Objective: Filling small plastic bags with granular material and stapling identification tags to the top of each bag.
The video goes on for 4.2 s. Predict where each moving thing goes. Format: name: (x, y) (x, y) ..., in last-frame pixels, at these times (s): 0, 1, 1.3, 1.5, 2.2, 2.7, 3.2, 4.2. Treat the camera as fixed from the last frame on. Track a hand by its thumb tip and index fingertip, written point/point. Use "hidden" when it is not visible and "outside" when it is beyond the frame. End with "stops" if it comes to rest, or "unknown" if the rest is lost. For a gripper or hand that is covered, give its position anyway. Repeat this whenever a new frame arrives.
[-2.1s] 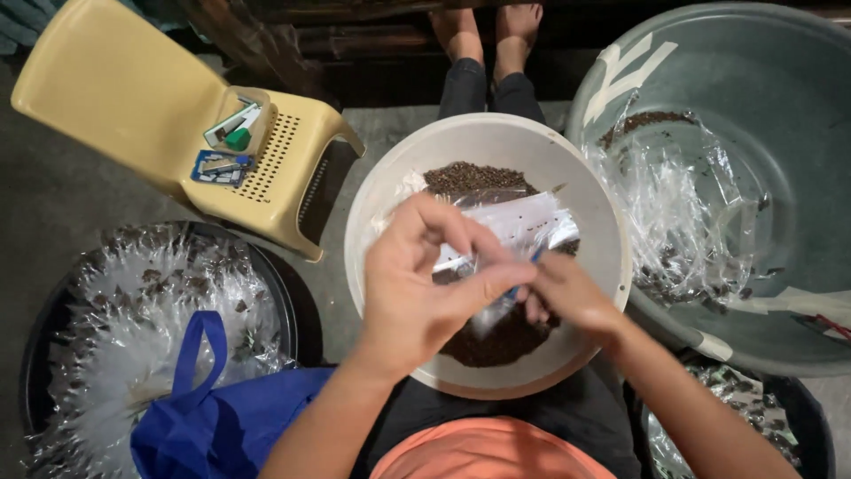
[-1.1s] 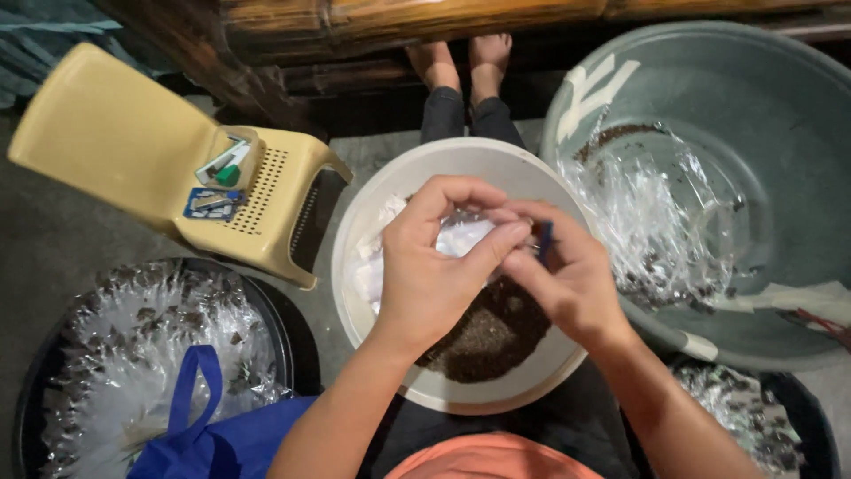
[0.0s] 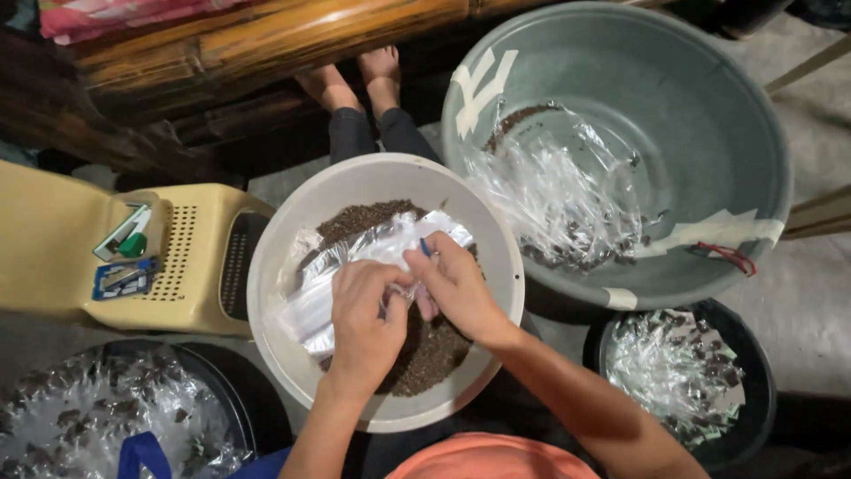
small blue plastic spoon: (425, 249) hidden hidden hidden hidden (582, 236) (479, 280) (447, 254)
small clear plastic bag: (403, 286) (463, 243) hidden hidden hidden hidden hidden hidden
small clear plastic bag: hidden hidden hidden hidden hidden (372, 249) (378, 268) (408, 341)
left hand: (392, 287)/(406, 281) (336, 247)/(332, 229) (410, 282)/(390, 229) (397, 266)/(386, 215) (401, 233)/(390, 197) (463, 247)/(461, 246) (402, 259)/(401, 251) (417, 321)/(400, 317)
right hand: (411, 258)/(417, 257) (476, 251)/(490, 269) (535, 246)/(549, 210) (499, 227)/(513, 195) (547, 214)/(569, 183) (560, 232)/(558, 228) (489, 259)/(469, 254) (446, 220)/(441, 243)

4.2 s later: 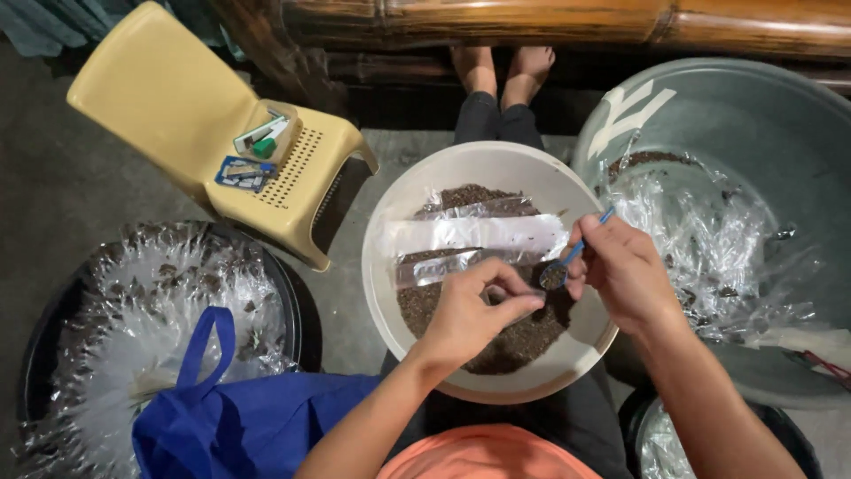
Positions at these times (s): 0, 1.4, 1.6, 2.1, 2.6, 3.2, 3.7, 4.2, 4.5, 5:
small blue plastic spoon: (573, 251) (532, 271) (527, 271) (519, 270) (572, 258) (575, 245) (577, 236) (579, 248) (579, 252) (578, 256)
small clear plastic bag: (508, 317) (507, 271) (512, 269) (490, 297) (527, 316) (567, 239) (530, 259) (528, 259) (531, 258) (651, 257)
left hand: (537, 300)/(520, 290) (536, 252)/(530, 224) (539, 243)/(550, 234) (518, 255)/(479, 241) (551, 293)/(531, 261) (548, 254)/(547, 254) (514, 262)/(537, 250) (530, 261)/(523, 242) (534, 242)/(534, 235) (553, 224)/(554, 227)
right hand: (587, 219)/(570, 239) (534, 256)/(520, 254) (524, 264)/(511, 258) (514, 262)/(512, 278) (582, 242)/(583, 260) (607, 208)/(605, 216) (553, 240)/(546, 238) (544, 249)/(542, 250) (543, 246)/(545, 234) (658, 249)/(667, 251)

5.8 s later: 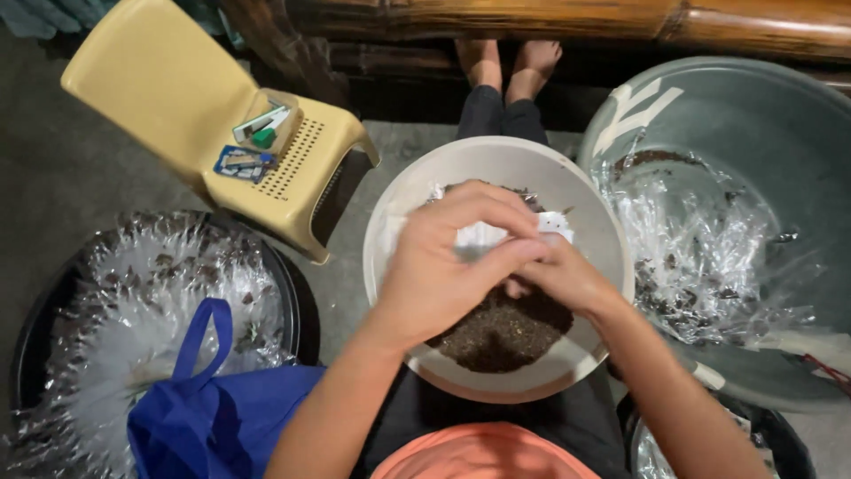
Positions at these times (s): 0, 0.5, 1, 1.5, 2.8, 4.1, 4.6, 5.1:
small blue plastic spoon: (574, 259) (558, 260) (610, 249) (673, 237) (568, 300) (510, 278) (587, 254) (580, 243)
small clear plastic bag: (512, 266) (500, 332) (535, 257) (563, 243) (516, 240) hidden hidden hidden
small clear plastic bag: hidden hidden hidden hidden hidden (473, 278) (525, 321) (550, 241)
left hand: (540, 241)/(533, 237) (527, 309)/(514, 302) (565, 221)/(543, 198) (509, 226)/(513, 235) (479, 169)/(485, 181) (496, 245)/(450, 222) (557, 293)/(536, 266) (579, 265)/(559, 234)
right hand: (504, 261)/(503, 279) (559, 236)/(549, 261) (510, 278)/(505, 275) (622, 233)/(620, 242) (544, 284)/(535, 286) (501, 281)/(501, 293) (607, 232)/(578, 240) (535, 267)/(542, 251)

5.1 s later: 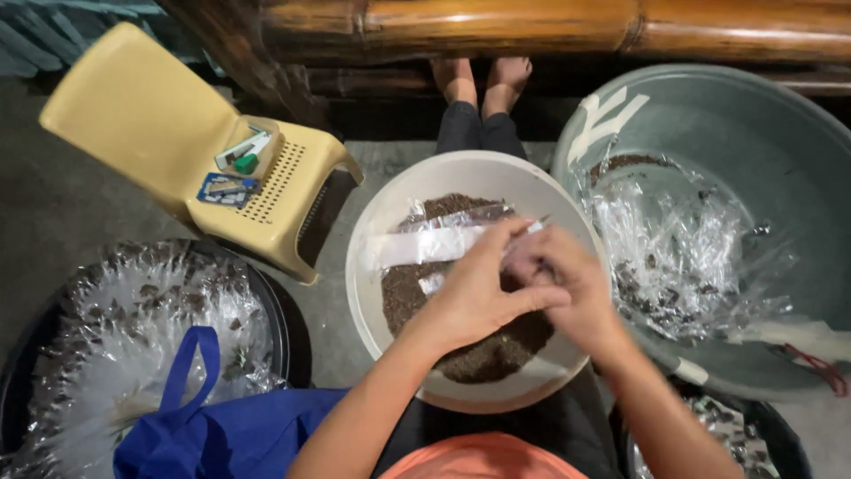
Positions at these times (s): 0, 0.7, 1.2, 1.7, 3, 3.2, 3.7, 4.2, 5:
small blue plastic spoon: (550, 250) (544, 238) hidden hidden (531, 265) (523, 265) (504, 262) (575, 228) (555, 247)
small clear plastic bag: (521, 250) (520, 269) (498, 290) (506, 232) hidden hidden hidden hidden hidden
small clear plastic bag: hidden hidden hidden hidden (465, 246) (467, 308) (445, 312) (479, 310) (443, 289)
left hand: (548, 271)/(529, 243) (503, 270)/(525, 260) (503, 280)/(504, 271) (449, 154)/(451, 146) (485, 232)/(490, 223) (500, 247)/(509, 239) (475, 280)/(449, 274) (512, 270)/(500, 251) (485, 261)/(441, 242)
right hand: (510, 275)/(516, 259) (529, 235)/(535, 242) (526, 273)/(526, 287) (558, 277)/(560, 273) (520, 257)/(525, 231) (490, 269)/(487, 253) (491, 266)/(487, 292) (569, 219)/(545, 229) (488, 289)/(487, 310)

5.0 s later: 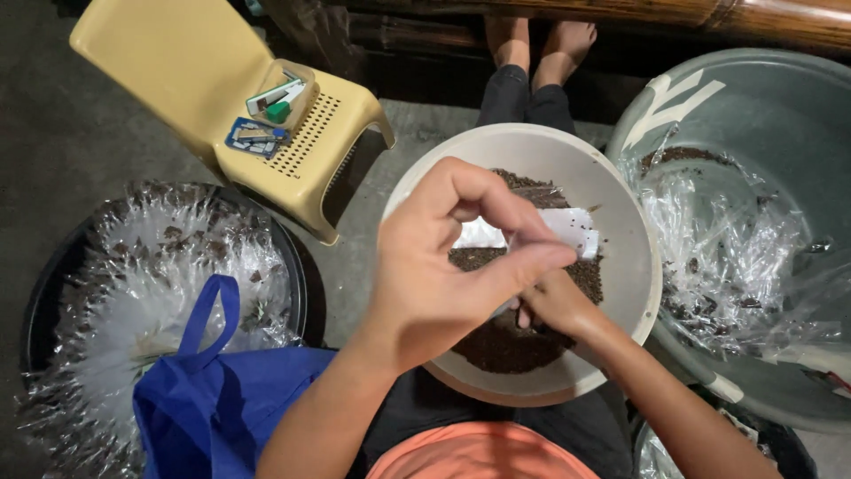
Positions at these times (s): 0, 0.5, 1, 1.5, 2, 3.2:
small blue plastic spoon: (623, 246) (606, 258) (674, 242) (742, 225) hidden hidden
small clear plastic bag: (511, 286) (524, 336) (564, 254) (613, 231) (574, 259) hidden
left hand: (564, 259)/(516, 231) (574, 302)/(557, 275) (607, 284)/(590, 237) (562, 252)/(563, 269) (544, 266)/(567, 266) (531, 132)/(531, 135)
right hand: (522, 277)/(518, 299) (636, 234)/(612, 246) (559, 285)/(563, 269) (661, 214)/(660, 222) (604, 239)/(583, 238) (622, 293)/(617, 288)

